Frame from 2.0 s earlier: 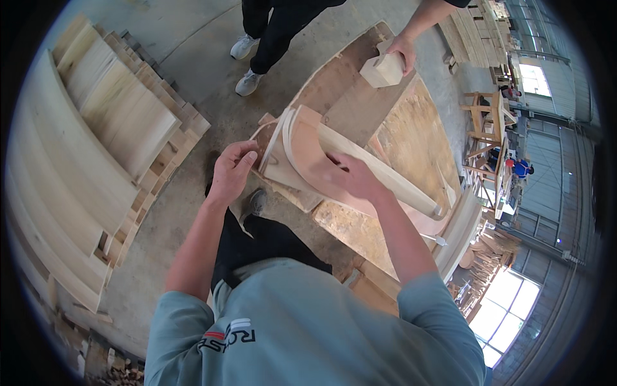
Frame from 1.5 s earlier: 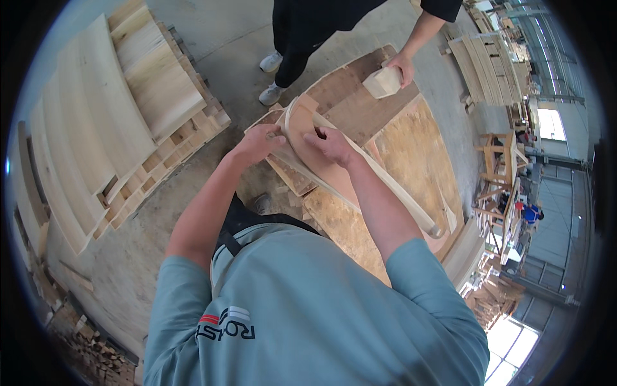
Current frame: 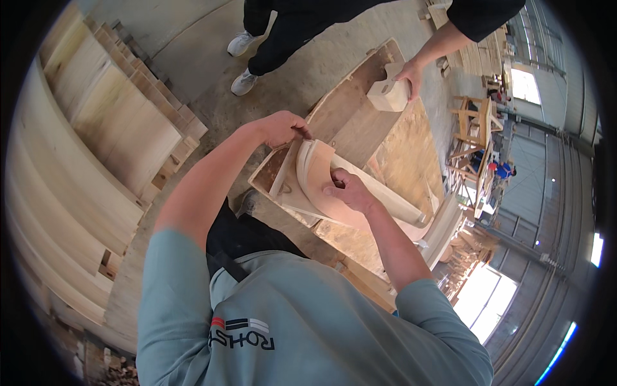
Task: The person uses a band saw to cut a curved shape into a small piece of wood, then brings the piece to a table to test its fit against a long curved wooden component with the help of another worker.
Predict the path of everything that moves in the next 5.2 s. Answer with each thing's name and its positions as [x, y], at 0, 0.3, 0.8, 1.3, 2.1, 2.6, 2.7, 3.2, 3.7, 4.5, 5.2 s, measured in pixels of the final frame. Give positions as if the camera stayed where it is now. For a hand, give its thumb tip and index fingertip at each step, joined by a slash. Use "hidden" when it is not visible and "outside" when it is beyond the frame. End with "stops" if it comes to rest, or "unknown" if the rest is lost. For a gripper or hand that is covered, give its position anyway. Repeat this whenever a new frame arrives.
left hand: [299, 138]/[309, 138] [298, 146]/[307, 139] [299, 155]/[308, 145] [293, 157]/[309, 146] [293, 156]/[314, 149] [292, 154]/[312, 154] [290, 153]/[309, 152] [289, 156]/[298, 144] [287, 146]/[292, 144] [280, 138]/[280, 139] [274, 138]/[277, 139]
right hand: [324, 191]/[325, 181] [322, 192]/[322, 179] [321, 194]/[322, 181] [318, 215]/[332, 177] [321, 213]/[333, 177] [322, 213]/[333, 176] [322, 213]/[332, 177] [318, 214]/[328, 179] [317, 193]/[319, 172] [331, 219]/[333, 215] [328, 242]/[327, 241]

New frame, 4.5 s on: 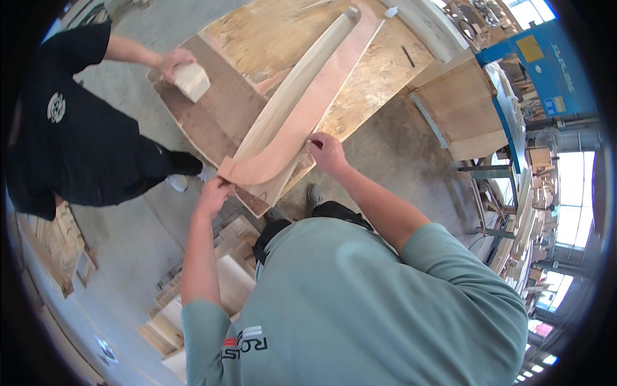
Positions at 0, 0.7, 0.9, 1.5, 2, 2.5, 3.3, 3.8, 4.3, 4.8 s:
left hand: [232, 184]/[233, 184] [235, 184]/[237, 181] [237, 189]/[239, 183] [238, 196]/[241, 188] [238, 194]/[240, 188] [239, 192]/[241, 185] [230, 186]/[233, 187] [229, 180]/[229, 181] stops
right hand: [310, 143]/[308, 138] [341, 142]/[342, 141] [356, 133]/[356, 129] [327, 127]/[300, 107] [323, 134]/[292, 126] [325, 133]/[295, 125] [315, 148]/[312, 144] [311, 132]/[311, 129] [296, 149]/[273, 138] [296, 144]/[278, 141]

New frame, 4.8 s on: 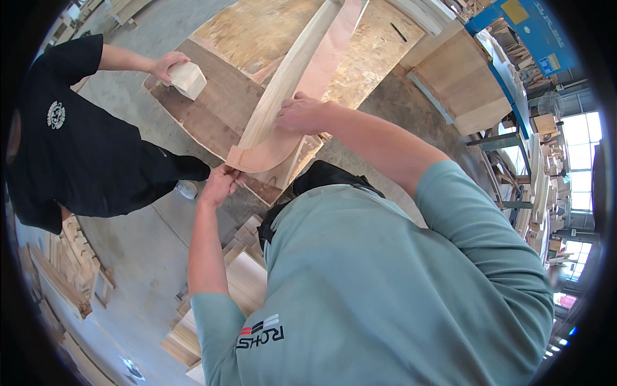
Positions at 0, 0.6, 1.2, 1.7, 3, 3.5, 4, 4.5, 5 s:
small curved tapered wood piece: hidden hidden [259, 173] [258, 173] [266, 171] [261, 172] [264, 171] [268, 169] [267, 158]
right hand: [300, 126]/[281, 126] [295, 126]/[284, 127] [303, 127]/[283, 125] [306, 126]/[283, 124] [345, 141]/[330, 123] [321, 132]/[320, 126] [320, 131]/[320, 126] [327, 142]/[326, 134] [328, 135]/[328, 125]

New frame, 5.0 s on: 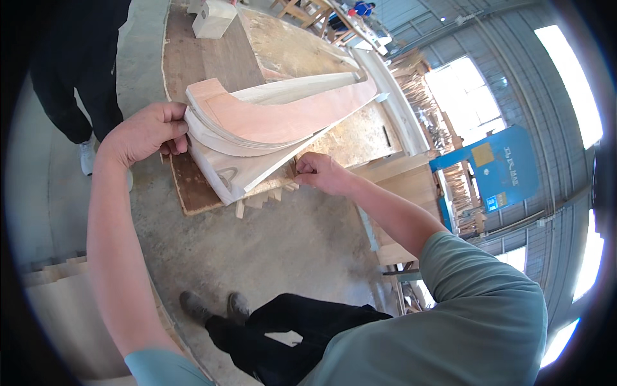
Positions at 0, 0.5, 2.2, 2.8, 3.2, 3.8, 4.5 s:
small curved tapered wood piece: [227, 145] [232, 133] [232, 134] [232, 135] [230, 135] [231, 135] [214, 159]
left hand: [186, 124]/[195, 129] [191, 119]/[200, 127] [189, 125]/[201, 122] [189, 123]/[201, 120] [189, 123]/[200, 120] [189, 122]/[201, 120] [178, 139]/[183, 142]
right hand: [297, 181]/[301, 171] [303, 176]/[305, 169] [306, 176]/[308, 170] [308, 176]/[307, 169] [307, 177]/[306, 169] [310, 175]/[306, 167] [308, 184]/[304, 170]

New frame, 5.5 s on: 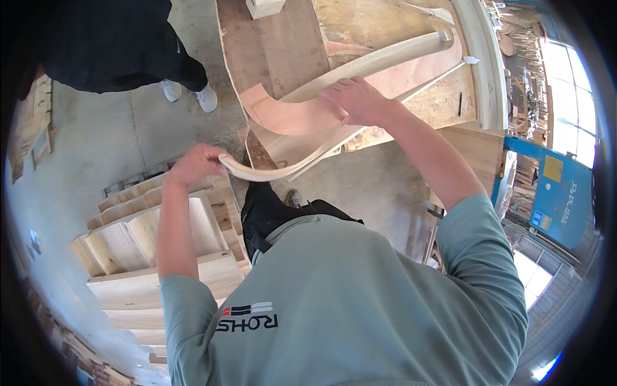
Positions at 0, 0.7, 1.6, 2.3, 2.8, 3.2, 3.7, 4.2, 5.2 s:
small curved tapered wood piece: [265, 175] [399, 181] [475, 211] [485, 225] [494, 211] [496, 206] stops
left hand: [225, 172]/[232, 164] [358, 188]/[361, 181] [466, 214]/[465, 213] [481, 225]/[480, 224] [490, 212]/[489, 212] [494, 207]/[494, 204] stops
right hand: [348, 120]/[326, 95] [422, 189]/[412, 174] [474, 218]/[473, 213] [483, 230]/[483, 227] [492, 218]/[492, 214] [495, 210]/[493, 207] stops

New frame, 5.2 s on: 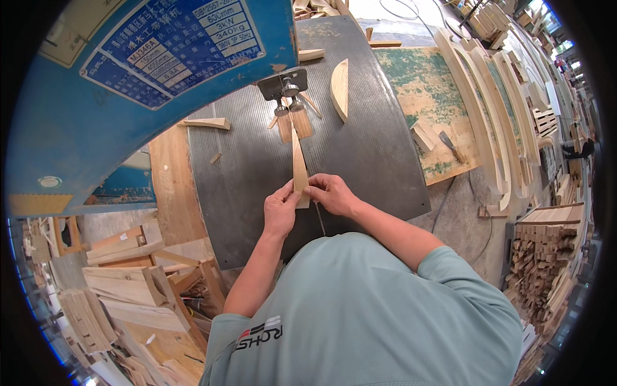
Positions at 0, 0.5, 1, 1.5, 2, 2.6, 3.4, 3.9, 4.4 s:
small curved tapered wood piece: [300, 169] [298, 164] [296, 159] [294, 154] [291, 147] [289, 142] [288, 134] [289, 137] [289, 130]
left hand: [299, 192]/[298, 177] [297, 187]/[297, 172] [295, 180]/[294, 166] [291, 172]/[291, 157] [290, 163]/[290, 151] [288, 157]/[286, 154] [284, 144]/[281, 141] [287, 149]/[284, 147] [286, 140]/[282, 137]
right hand: [306, 188]/[305, 187] [306, 185]/[306, 182] [305, 186]/[304, 185] [301, 178]/[301, 176] [298, 169]/[299, 170] [296, 164]/[300, 166] [293, 150]/[298, 155] [295, 156]/[300, 158] [293, 147]/[299, 151]

